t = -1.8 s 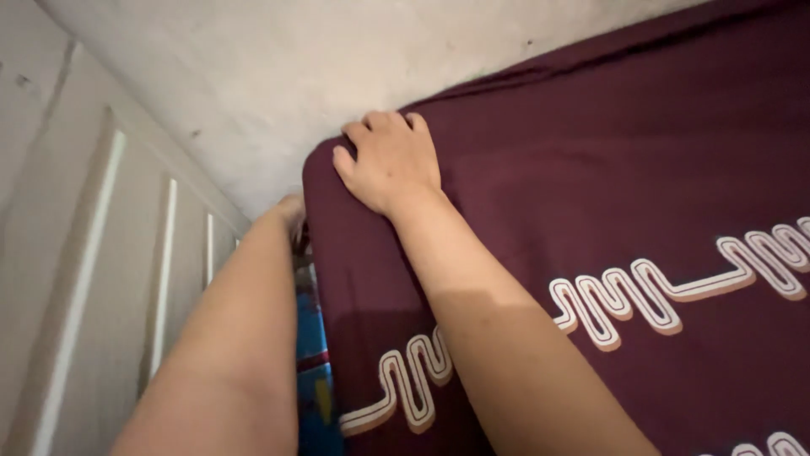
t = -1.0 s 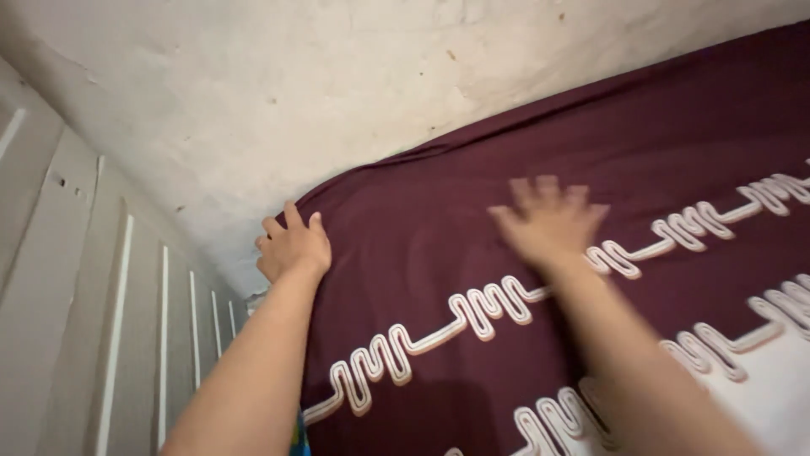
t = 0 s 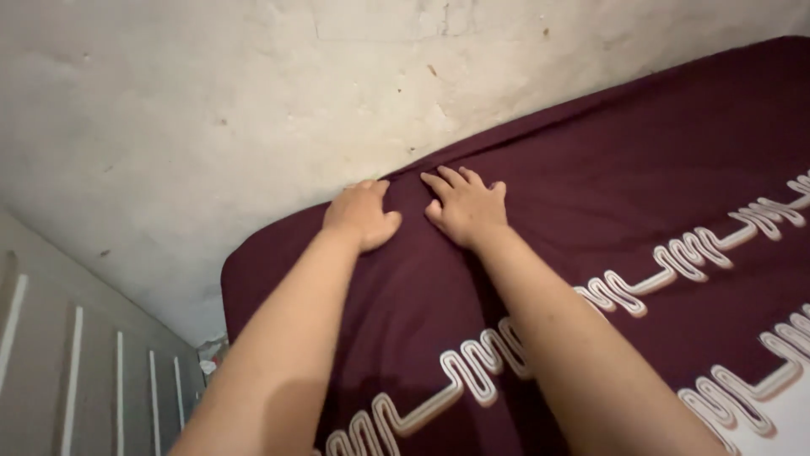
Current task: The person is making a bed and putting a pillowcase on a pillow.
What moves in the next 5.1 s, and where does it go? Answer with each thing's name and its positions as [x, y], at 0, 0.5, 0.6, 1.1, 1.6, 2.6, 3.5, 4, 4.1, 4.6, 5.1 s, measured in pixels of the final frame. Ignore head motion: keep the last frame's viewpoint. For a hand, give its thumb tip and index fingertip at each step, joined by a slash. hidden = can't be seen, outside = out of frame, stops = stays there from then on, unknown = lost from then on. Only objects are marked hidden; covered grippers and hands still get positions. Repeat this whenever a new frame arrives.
left hand: [395, 218]/[387, 178] [416, 191]/[395, 176] [415, 188]/[393, 175] [396, 184]/[394, 142] [434, 167]/[432, 139] [510, 129]/[502, 114] [597, 169]/[576, 140] [668, 218]/[664, 186] [640, 203]/[636, 172] [651, 188]/[636, 154] [643, 228]/[626, 192]
right hand: [433, 208]/[429, 176] [423, 179]/[430, 164] [423, 186]/[429, 159] [421, 209]/[433, 150] [437, 155]/[459, 134] [515, 142]/[519, 100] [594, 176]/[608, 145] [685, 208]/[715, 181] [634, 203]/[645, 173] [692, 193]/[704, 168] [645, 215]/[651, 182]

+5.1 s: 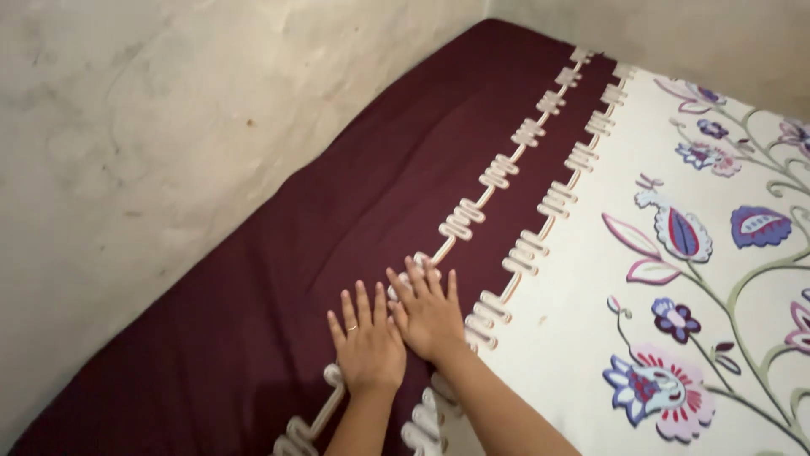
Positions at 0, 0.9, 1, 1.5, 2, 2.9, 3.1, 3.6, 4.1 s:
left hand: [392, 316]/[376, 285] [420, 340]/[401, 304] [433, 356]/[412, 318] outside/[587, 420] outside outside outside outside outside
right hand: [392, 304]/[392, 269] [439, 359]/[445, 316] [465, 378]/[478, 332] outside outside outside outside outside outside

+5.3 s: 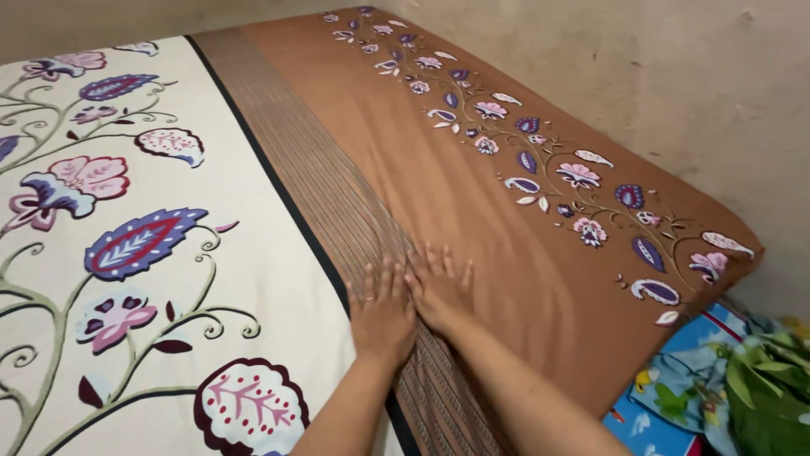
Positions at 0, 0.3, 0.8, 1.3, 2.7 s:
left hand: [413, 299]/[398, 265] [415, 304]/[395, 269] [303, 300]/[276, 268] [85, 398]/[60, 369] outside
right hand: [411, 277]/[417, 248] [488, 281]/[500, 257] [370, 269]/[384, 244] [141, 398]/[135, 362] outside

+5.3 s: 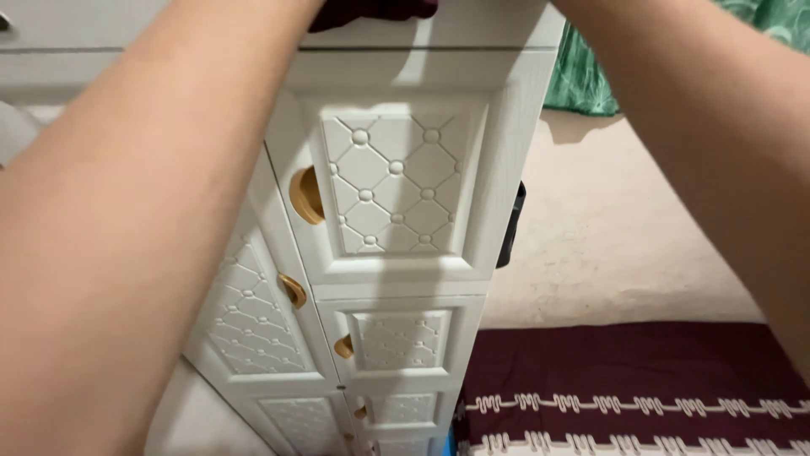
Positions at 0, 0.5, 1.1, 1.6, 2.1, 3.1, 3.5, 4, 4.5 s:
cream floral pillowcase: hidden hidden hidden [789, 17] [762, 30] outside outside outside hidden
folded plain maroon pillowcase: [373, 10] [500, 21] [642, 33] [686, 97] [667, 117] outside outside outside outside

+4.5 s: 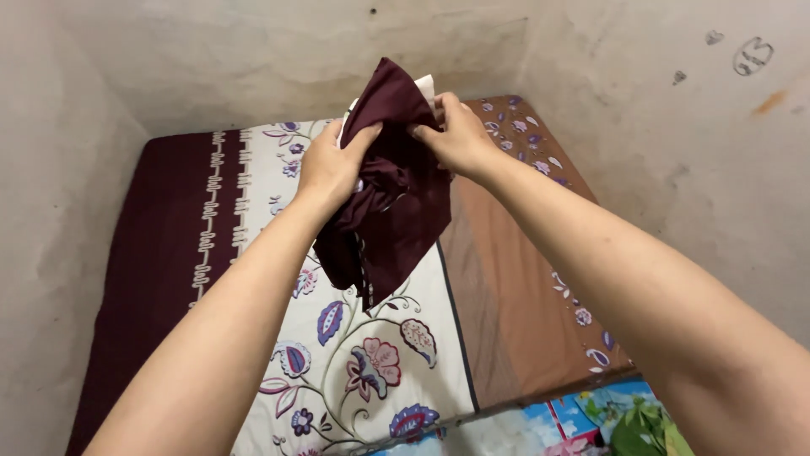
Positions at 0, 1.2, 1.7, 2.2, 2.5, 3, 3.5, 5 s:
cream floral pillowcase: [425, 89] [561, 111] [553, 124] [566, 131] [573, 143] [525, 156] [517, 200] [523, 198]
folded plain maroon pillowcase: [395, 190] [593, 206] [607, 197] [597, 209] [588, 202] [617, 195] [682, 184] [638, 177]
maroon pillowcase with patterned trim: [370, 196] [547, 216] [554, 211] [535, 221] [527, 217] [548, 218] [591, 204] [619, 268]
left hand: [376, 127]/[362, 128] [528, 130]/[514, 162] [530, 135]/[519, 151] [530, 148]/[525, 162] [531, 151]/[525, 161] [526, 150]/[531, 163] [543, 165]/[545, 168] [550, 178]/[549, 176]
right hand: [415, 130]/[431, 113] [585, 164]/[581, 159] [610, 163]/[601, 160] [600, 176]/[598, 175] [596, 178]/[589, 175] [627, 179]/[621, 176] [677, 166]/[667, 168] [649, 165]/[644, 171]

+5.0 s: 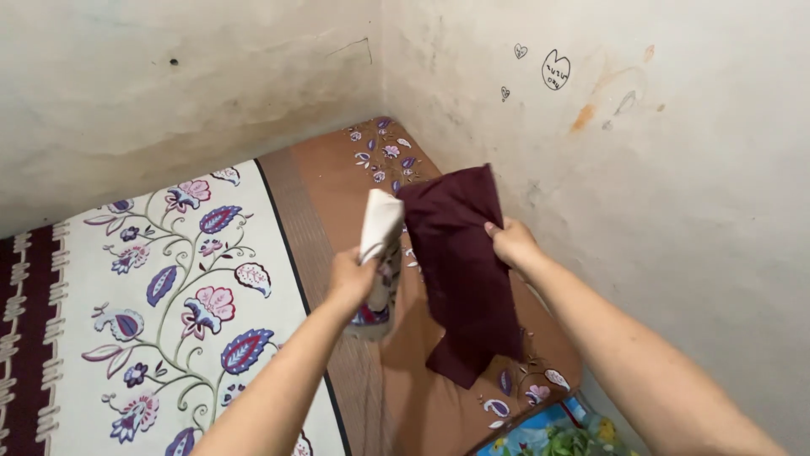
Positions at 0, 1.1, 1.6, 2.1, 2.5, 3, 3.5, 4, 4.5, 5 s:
cream floral pillowcase: [378, 260] [380, 307] stops
folded plain maroon pillowcase: [463, 253] [449, 368] stops
maroon pillowcase with patterned trim: [458, 361] [481, 322] [471, 323] [465, 322] [486, 343] [469, 323] [464, 326] [463, 332] [473, 319] [466, 321]
left hand: [374, 259]/[376, 254] [443, 333]/[427, 321] [445, 339]/[434, 320] [456, 310]/[451, 315] [467, 316]/[466, 321] [416, 304]/[421, 309] [422, 303]/[424, 310] [436, 347]/[420, 335] [403, 314]/[401, 306] [391, 301]/[399, 297]
right hand: [485, 225]/[485, 228] [491, 320]/[494, 317] [476, 321]/[496, 304] [467, 321]/[470, 307] [475, 322]/[480, 299] [515, 298]/[514, 289] [489, 331]/[486, 311] [480, 331]/[496, 305] [531, 294]/[528, 286] [540, 286]/[530, 279]

